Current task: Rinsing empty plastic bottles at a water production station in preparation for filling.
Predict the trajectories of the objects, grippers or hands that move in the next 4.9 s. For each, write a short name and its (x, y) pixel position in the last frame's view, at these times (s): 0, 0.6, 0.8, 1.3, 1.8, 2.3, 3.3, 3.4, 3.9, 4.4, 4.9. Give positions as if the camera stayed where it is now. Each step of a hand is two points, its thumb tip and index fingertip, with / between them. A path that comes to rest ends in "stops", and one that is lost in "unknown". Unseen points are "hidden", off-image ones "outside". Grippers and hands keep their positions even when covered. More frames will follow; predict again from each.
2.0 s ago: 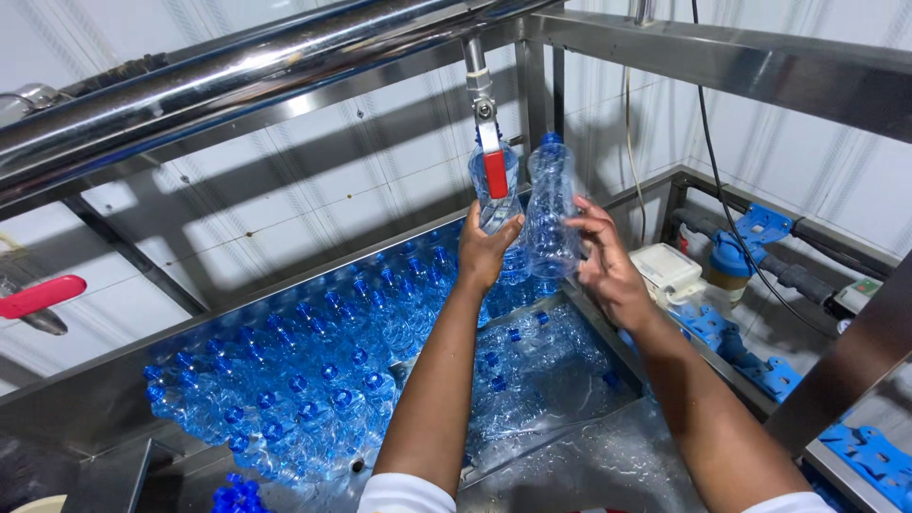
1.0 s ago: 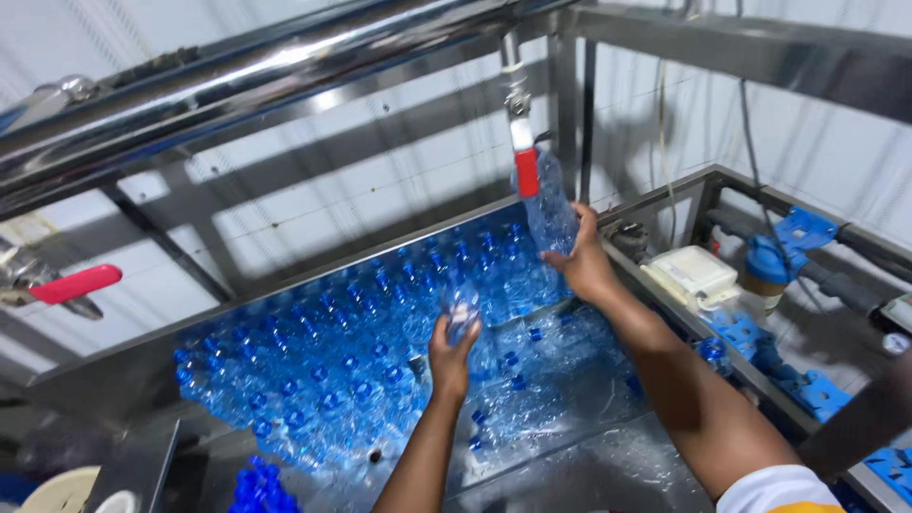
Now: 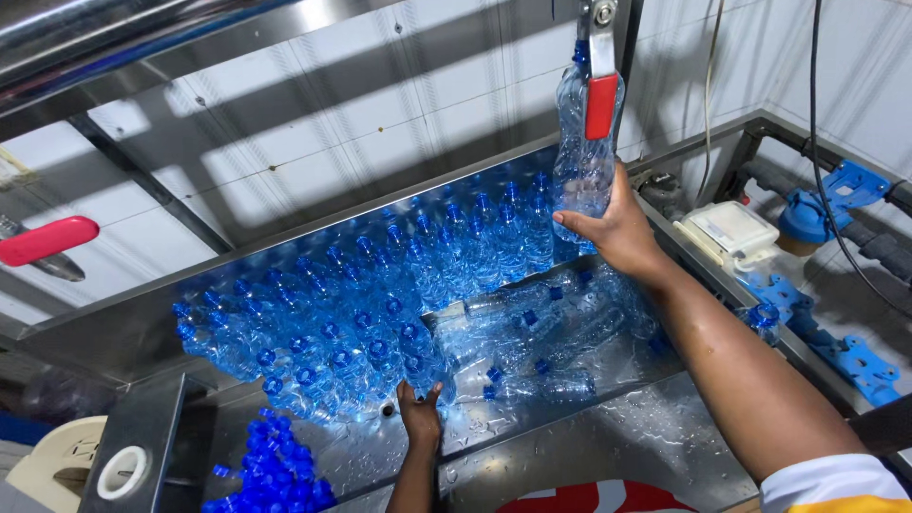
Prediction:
clear blue-necked plastic bottle: (584, 154) (581, 160) (577, 164) (578, 158) (570, 158) (573, 122) (561, 147) (563, 148) (567, 151) stops
clear blue-necked plastic bottle: (543, 388) (543, 388) (548, 403) (562, 390) (557, 260) (628, 202) (662, 154) (665, 153) (658, 137) stops
left hand: (438, 379)/(415, 374) (494, 403)/(491, 372) (484, 402)/(489, 389) (498, 394)/(492, 374) (471, 191)/(466, 174) (575, 139)/(566, 115) (580, 164)/(553, 141) (579, 160)/(551, 141) (583, 165)/(558, 148) stops
right hand: (556, 217)/(590, 158) (554, 221)/(589, 162) (553, 224)/(584, 166) (554, 220)/(580, 169) (564, 274)/(591, 187) (584, 280)/(574, 219) (610, 219)/(630, 148) (605, 217)/(629, 151) (606, 193)/(641, 149) (604, 198)/(633, 138) (598, 202)/(635, 147)

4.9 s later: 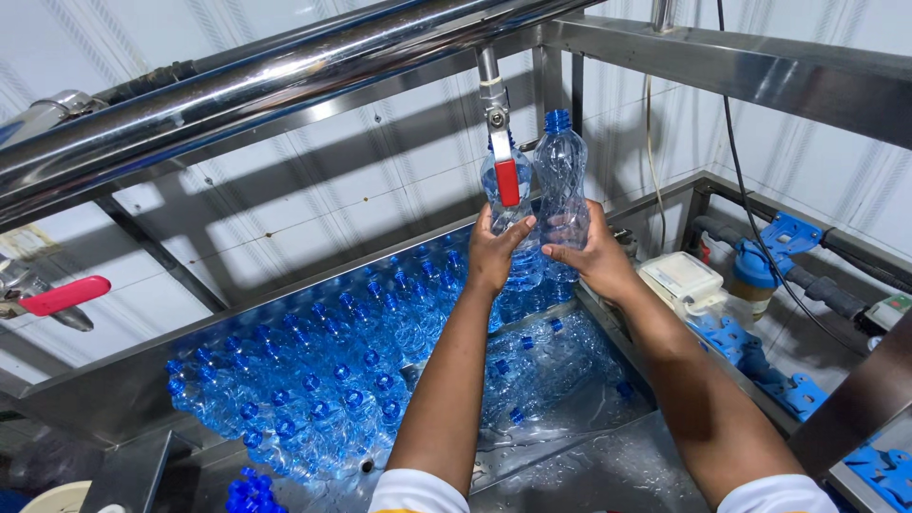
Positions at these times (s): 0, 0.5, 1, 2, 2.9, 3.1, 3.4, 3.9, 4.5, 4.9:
clear blue-necked plastic bottle: (513, 214) (513, 215) (513, 215) (373, 453) (366, 439) stops
clear blue-necked plastic bottle: (561, 197) (560, 209) (563, 213) (535, 213) (530, 214) (531, 212) (527, 212) (513, 184) (519, 212) (522, 215)
clear blue-necked plastic bottle: hidden hidden hidden (491, 393) (491, 393) (495, 386) (480, 353) (546, 252) (567, 232) (574, 201)
left hand: (530, 224)/(511, 209) (529, 225)/(512, 212) (536, 214)/(511, 198) (401, 451)/(384, 450) (467, 403)/(469, 377) (473, 403)/(475, 382) (491, 367)/(469, 340) (523, 273)/(513, 219) (536, 227)/(517, 212) (533, 222)/(517, 211)
right hand: (541, 252)/(571, 205) (545, 257)/(572, 213) (557, 258)/(587, 206) (511, 252)/(541, 216) (504, 263)/(542, 219) (511, 260)/(546, 214) (503, 263)/(539, 212) (551, 307)/(539, 235) (560, 280)/(566, 243) (555, 242)/(576, 205)

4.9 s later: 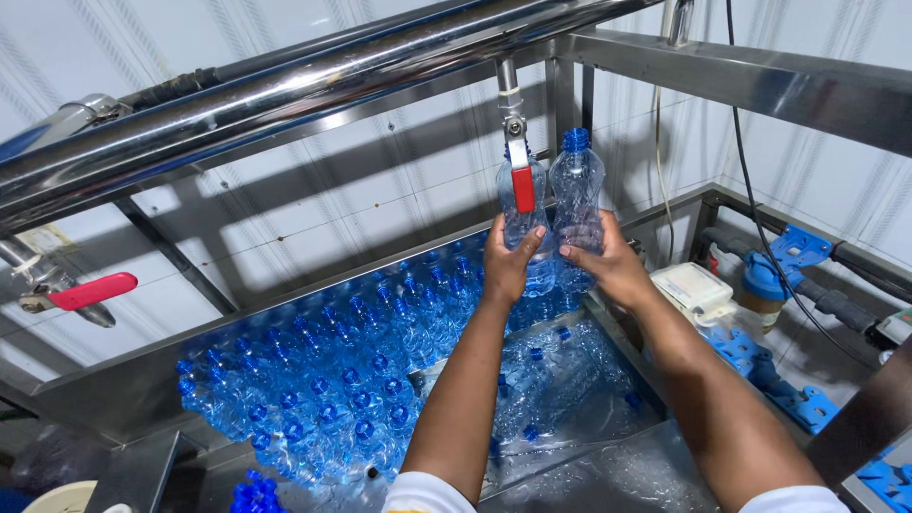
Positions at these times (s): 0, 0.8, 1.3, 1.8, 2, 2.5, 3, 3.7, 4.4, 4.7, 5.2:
clear blue-necked plastic bottle: (526, 224) (524, 221) (524, 220) (525, 221) (525, 221) (525, 222) (526, 223) (481, 346) (348, 480) (344, 458) (331, 456)
clear blue-necked plastic bottle: (577, 211) (577, 209) (575, 211) (573, 213) (572, 213) (573, 214) (571, 224) (532, 212) (543, 219) (545, 219) (533, 228)
left hand: (537, 230)/(521, 220) (537, 231)/(521, 217) (542, 229)/(522, 213) (544, 229)/(526, 213) (545, 229)/(525, 213) (544, 229)/(524, 212) (542, 228)/(523, 210) (500, 356)/(490, 337) (335, 476)/(331, 472) (372, 458)/(344, 462) (458, 441)/(457, 430)
right hand: (558, 250)/(579, 215) (546, 243)/(569, 220) (546, 247)/(571, 221) (549, 246)/(572, 222) (549, 246)/(573, 223) (547, 250)/(572, 225) (552, 258)/(586, 220) (514, 252)/(539, 213) (513, 263)/(537, 223) (515, 266)/(541, 220) (502, 273)/(540, 223)

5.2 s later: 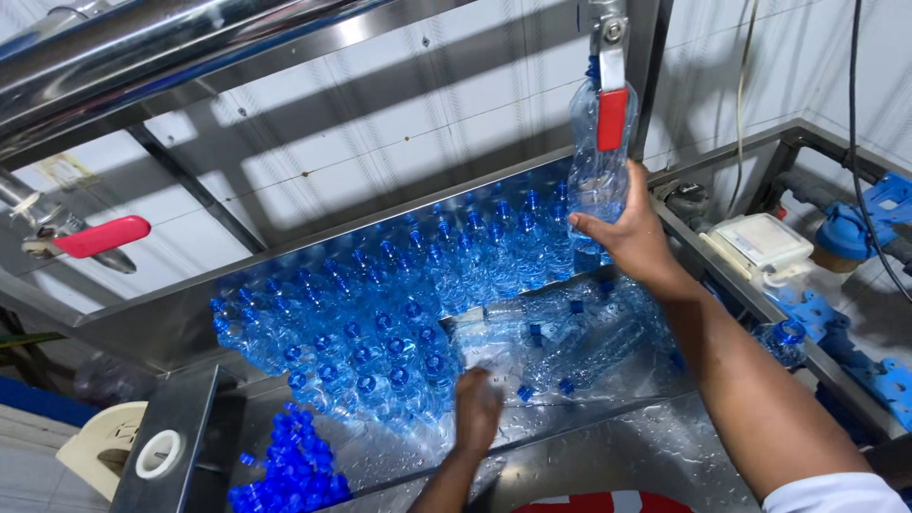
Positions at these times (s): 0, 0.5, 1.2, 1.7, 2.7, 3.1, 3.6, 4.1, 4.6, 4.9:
clear blue-necked plastic bottle: (598, 164) (594, 161) (587, 129) (589, 157) (598, 165) stops
clear blue-necked plastic bottle: (559, 359) (557, 355) (635, 235) (660, 216) (675, 157) (671, 150) (671, 157) stops
left hand: (497, 386)/(497, 375) (517, 357)/(513, 343) (558, 154)/(548, 138) (628, 156)/(550, 123) (624, 158)/(585, 154) (633, 156)/(599, 156) (633, 154)/(600, 152) stops
right hand: (571, 217)/(617, 158) (572, 222)/(614, 160) (590, 282)/(613, 165) (620, 258)/(607, 215) (649, 199)/(687, 139) (653, 177)/(674, 144) (613, 210)/(651, 170) (621, 209)/(654, 173) (620, 210)/(651, 175) (624, 214)/(660, 174)

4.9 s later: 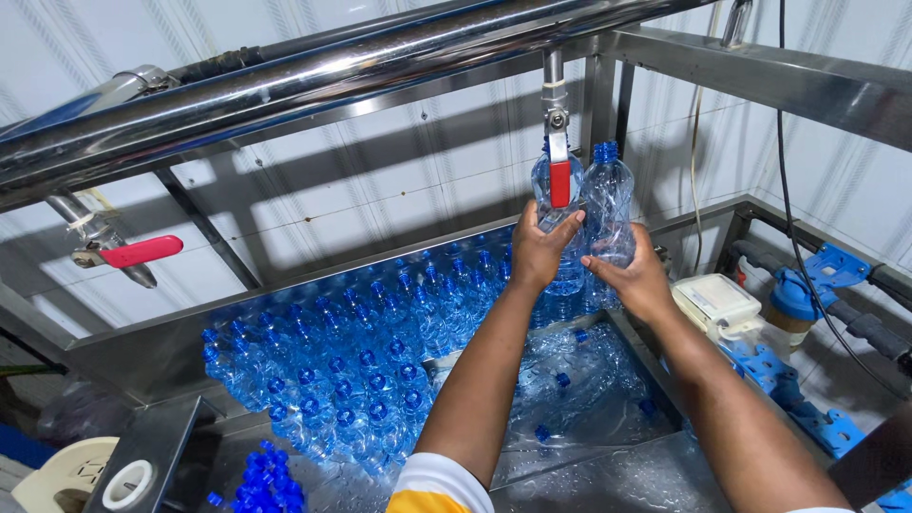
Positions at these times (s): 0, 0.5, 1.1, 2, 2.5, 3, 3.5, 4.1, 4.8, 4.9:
clear blue-necked plastic bottle: (561, 218) (547, 226) (387, 479) (327, 451) stops
clear blue-necked plastic bottle: (607, 215) (606, 219) (567, 214) (573, 211) (550, 217) (545, 213) (551, 216) (558, 220) stops
clear blue-necked plastic bottle: (709, 382) (709, 382) (709, 382) (709, 382) (709, 382) (709, 382) (708, 400) (528, 370) hidden hidden
left hand: (587, 210)/(563, 207) (577, 243)/(551, 233) (409, 472)/(389, 456) (333, 483)/(303, 464) (505, 263)/(497, 249) (580, 223)/(552, 218) (582, 223)/(558, 218) (590, 228)/(559, 216) stops
right hand: (582, 262)/(613, 230) (588, 260)/(627, 217) (535, 253)/(572, 220) (547, 252)/(584, 215) (521, 256)/(566, 216) (620, 306)/(666, 262) (674, 408)/(752, 398) (524, 381)/(527, 356) (492, 385)/(488, 365) (500, 382)/(497, 362)

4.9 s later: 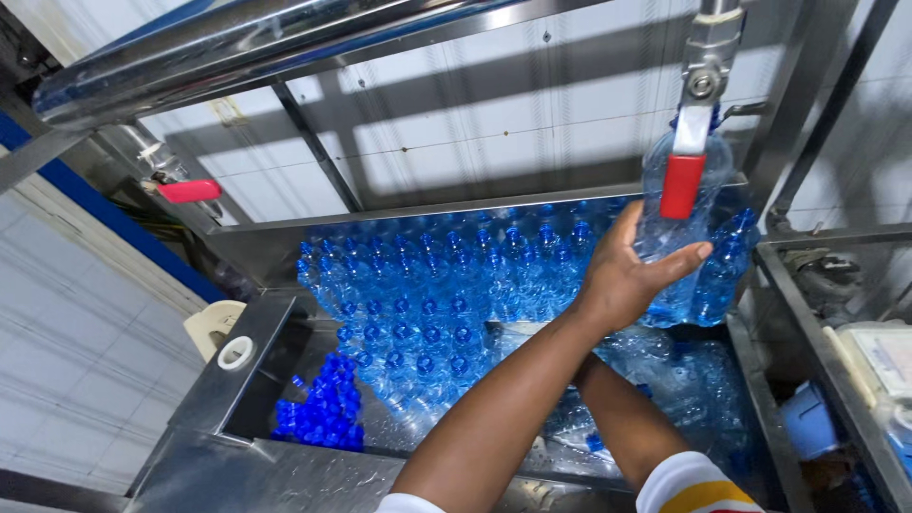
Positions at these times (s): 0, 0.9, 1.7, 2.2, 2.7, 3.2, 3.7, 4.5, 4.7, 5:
clear blue-necked plastic bottle: (680, 221) (666, 239) (664, 237) (666, 242) (671, 228) (472, 384) (323, 390) (336, 383) stops
clear blue-necked plastic bottle: hidden (718, 412) (742, 252) (742, 246) (770, 232) (676, 218) (702, 236) (717, 218) (687, 222) (672, 220)
clear blue-necked plastic bottle: hidden hidden hidden hidden hidden hidden (517, 375) (517, 375) (517, 375) (525, 403)
left hand: (712, 252)/(679, 217) (697, 251)/(664, 218) (704, 246)/(673, 214) (709, 246)/(670, 207) (715, 237)/(680, 206) (517, 394)/(500, 358) (370, 393)/(354, 385) (366, 403)/(334, 388) (379, 399)/(356, 387) (497, 405)/(500, 402)
right hand: (566, 370)/(569, 347) (685, 433)/(716, 407) (692, 311)/(786, 240) (690, 305)/(776, 252) (735, 288)/(828, 229) (641, 253)/(688, 209) (659, 248)/(711, 225) (658, 255)/(736, 233) (630, 261)/(706, 231) (617, 267)/(700, 227)

